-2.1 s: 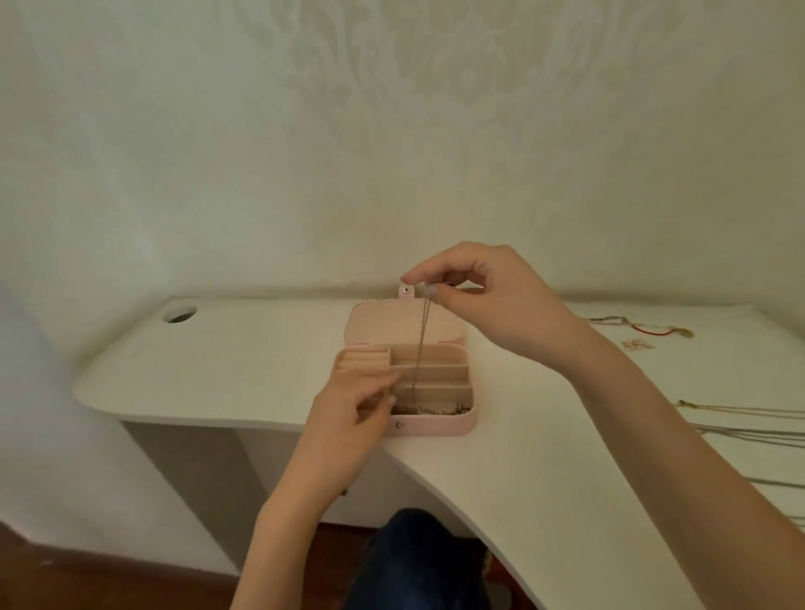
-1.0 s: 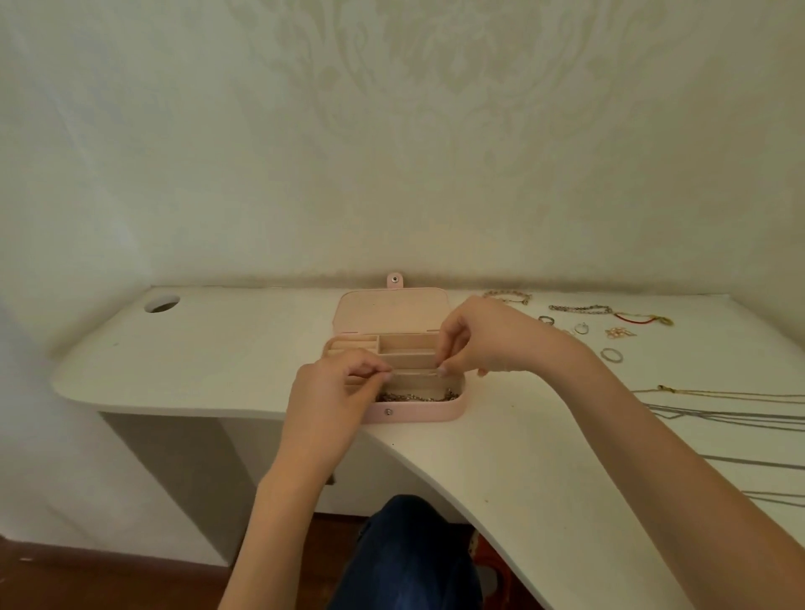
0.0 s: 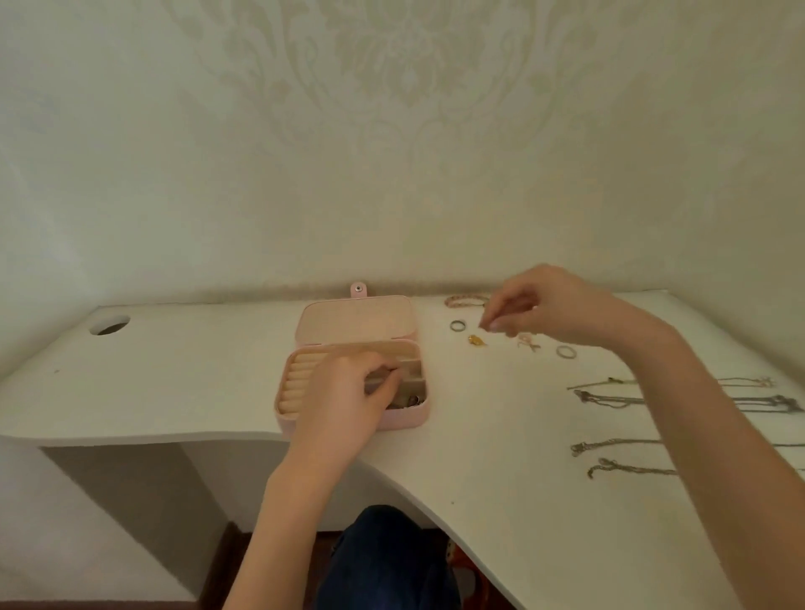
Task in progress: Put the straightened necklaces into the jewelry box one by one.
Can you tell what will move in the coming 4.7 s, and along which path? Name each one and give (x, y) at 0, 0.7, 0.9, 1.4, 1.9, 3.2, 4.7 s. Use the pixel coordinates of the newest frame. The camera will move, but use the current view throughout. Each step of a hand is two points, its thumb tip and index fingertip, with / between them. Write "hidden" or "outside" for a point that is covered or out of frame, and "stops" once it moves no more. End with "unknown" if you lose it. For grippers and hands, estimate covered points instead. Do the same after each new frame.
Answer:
gold chain necklace: (629, 382) (691, 378) (691, 378) (669, 350) (663, 325) (379, 309) (394, 375)
left hand: (401, 369)/(408, 367) (581, 385)/(595, 377) (582, 385)/(598, 380) (645, 359)/(636, 327) (586, 343)/(605, 355) (363, 353)/(360, 362) (343, 369)/(362, 372)
right hand: (489, 330)/(484, 329) (763, 373)/(764, 375) (776, 375)/(751, 367) (637, 334)/(636, 300) (679, 307)/(687, 292) (449, 273)/(431, 253) (408, 330)/(389, 317)

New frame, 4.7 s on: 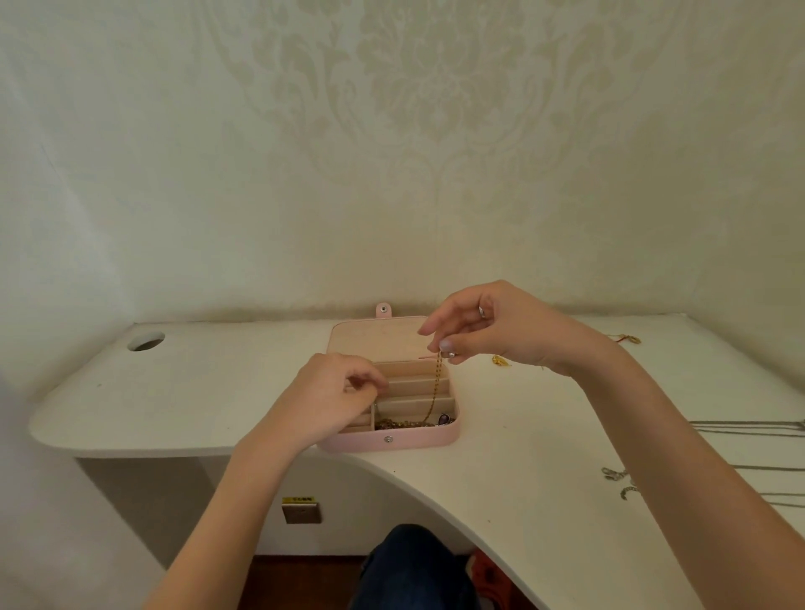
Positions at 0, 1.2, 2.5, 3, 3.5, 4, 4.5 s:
gold chain necklace: (435, 392) (419, 421) stops
double-strand silver necklace: (736, 426) (736, 426) (713, 425) (702, 425) (603, 355) (482, 310) (446, 325)
left hand: (375, 387)/(394, 390) (397, 410)/(404, 407) (621, 420)/(629, 417) (612, 412)/(617, 395) (606, 366)/(627, 361) (440, 372)/(449, 370) (402, 369)/(404, 367)
right hand: (443, 350)/(425, 337) (444, 408)/(433, 397) (804, 413)/(804, 425) (771, 389)/(782, 385) (621, 281)/(626, 281) (525, 242)/(526, 235) (474, 262)/(471, 255)

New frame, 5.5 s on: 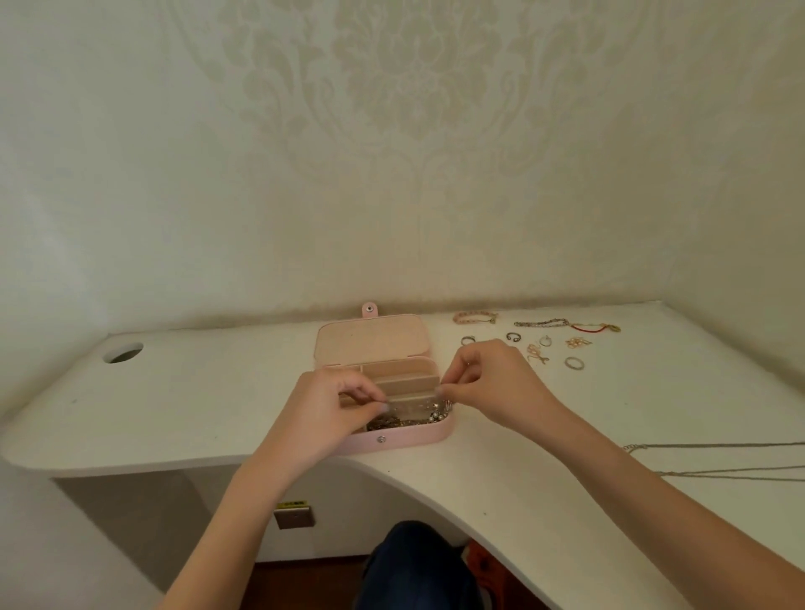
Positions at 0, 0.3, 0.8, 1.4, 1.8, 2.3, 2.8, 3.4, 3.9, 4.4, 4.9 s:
double-strand silver necklace: (413, 405) (411, 420) (404, 420) (404, 420) (404, 420) (404, 420) (404, 420) (404, 420) (404, 420) (404, 420) hidden
silver chain necklace: (723, 445) (723, 445) (723, 445) (735, 446) (724, 448) (659, 426) (556, 410) (483, 296) (449, 314) (443, 348) (410, 355)
left hand: (386, 410)/(392, 406) (393, 415)/(400, 411) (531, 406)/(542, 393) (602, 447)/(627, 446) (597, 447)/(623, 448) (651, 384)/(661, 381) (520, 343)/(537, 354) (429, 379)/(436, 382) (364, 333)/(376, 333) (385, 384)/(391, 388) (413, 378)/(403, 346)
right hand: (435, 392)/(447, 392) (429, 400)/(432, 400) (654, 368)/(644, 367) outside outside/(782, 392) (637, 359)/(637, 302) (531, 298)/(529, 318) (529, 198)/(515, 215) (489, 234)/(473, 250) (436, 261)/(424, 280) (395, 299)/(390, 318)

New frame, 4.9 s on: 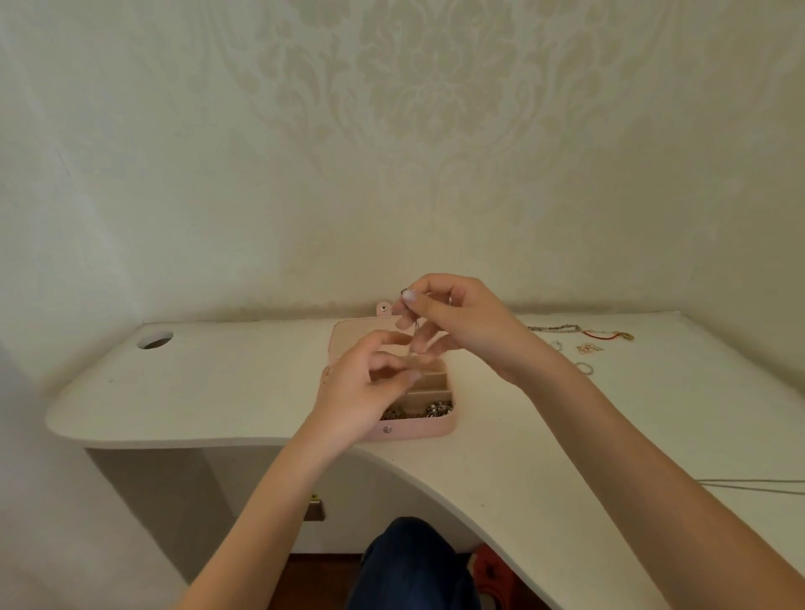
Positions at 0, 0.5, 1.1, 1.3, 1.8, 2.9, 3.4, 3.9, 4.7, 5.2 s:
silver chain necklace: (413, 346) (422, 396) (421, 414) (421, 414) (421, 414) (421, 414) (421, 414) hidden hidden hidden
thin silver chain necklace: (748, 484) (748, 484) (748, 484) (748, 484) (773, 487) (517, 326) (456, 314) (436, 341) (411, 406) (418, 410)
left hand: (419, 372)/(410, 341) (388, 396)/(400, 393) (416, 389)/(431, 378) (526, 418)/(536, 403) (651, 484)/(671, 472) (463, 373)/(483, 386) (407, 340)/(419, 343) (389, 386)/(403, 375) (388, 402)/(396, 402) (406, 411)/(409, 414)
right hand: (404, 296)/(398, 313) (445, 390)/(456, 397) (486, 358)/(487, 366) (611, 389)/(608, 399) outside (575, 288)/(537, 273) (489, 250)/(461, 242) (444, 269)/(422, 266) (438, 388)/(438, 382) (442, 395)/(433, 383)

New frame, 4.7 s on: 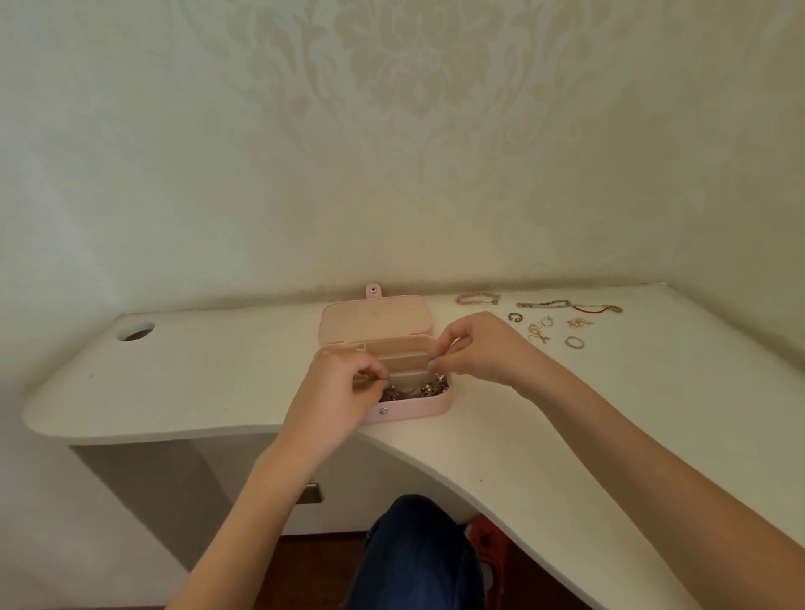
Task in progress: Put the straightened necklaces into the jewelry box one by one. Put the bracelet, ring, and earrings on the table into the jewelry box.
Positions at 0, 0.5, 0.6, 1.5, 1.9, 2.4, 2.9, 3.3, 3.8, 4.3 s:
thin silver chain necklace: (407, 386) (414, 390) (415, 390) (424, 401) (426, 402) (428, 402) (445, 407) stops
pink beaded bracelet: (477, 299) (477, 299) (477, 299) (477, 299) (477, 299) (477, 299) (477, 299) (477, 299) (458, 298) (457, 295)
left hand: (383, 383)/(391, 383) (401, 391)/(405, 395) (404, 396)/(409, 392) (406, 393)/(416, 387) (407, 393)/(421, 388) (423, 396)/(423, 391) (434, 401)/(436, 393) (392, 330)/(400, 324) (460, 395)/(458, 381) (463, 388)/(460, 392)
right hand: (433, 368)/(432, 362) (437, 375)/(427, 362) (437, 377)/(433, 358) (443, 377)/(448, 386) (445, 382)/(452, 390) (443, 379)/(444, 384) (460, 386)/(461, 399) (495, 291)/(487, 292) (467, 298)/(465, 294) (475, 303)/(461, 293)

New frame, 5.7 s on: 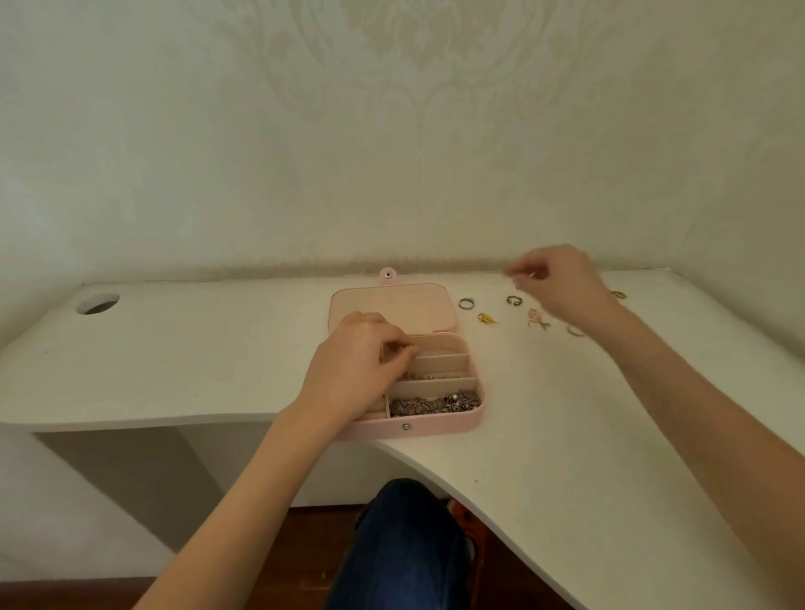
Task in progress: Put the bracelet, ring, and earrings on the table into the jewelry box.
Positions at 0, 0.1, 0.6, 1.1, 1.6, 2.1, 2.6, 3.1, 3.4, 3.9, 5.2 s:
silver link bracelet: (547, 287) (547, 287) (533, 286) (471, 295) (436, 354) (453, 364) stops
red cord gold bracelet: (618, 294) (618, 294) (618, 294) (618, 294) (618, 294) (618, 294) (595, 293) (572, 270) (454, 275) (438, 324) (451, 362)
left hand: (417, 345)/(414, 346) (414, 349)/(414, 352) (413, 350)/(412, 355) (468, 293)/(453, 254) (406, 355)/(405, 353) (419, 359)/(416, 351) (428, 349)/(436, 350) (435, 336)/(443, 336) (455, 292)/(446, 267) (409, 328)/(417, 321) (413, 355)/(425, 336)
right hand: (517, 272)/(505, 271) (559, 262)/(547, 257) (548, 289)/(551, 298) (483, 265)/(477, 253) (463, 352)/(457, 348) (464, 344)/(452, 349) (628, 293)/(607, 270) (582, 263)/(562, 250) (459, 258)/(446, 242) (467, 325)/(452, 302) (508, 312)/(495, 305)

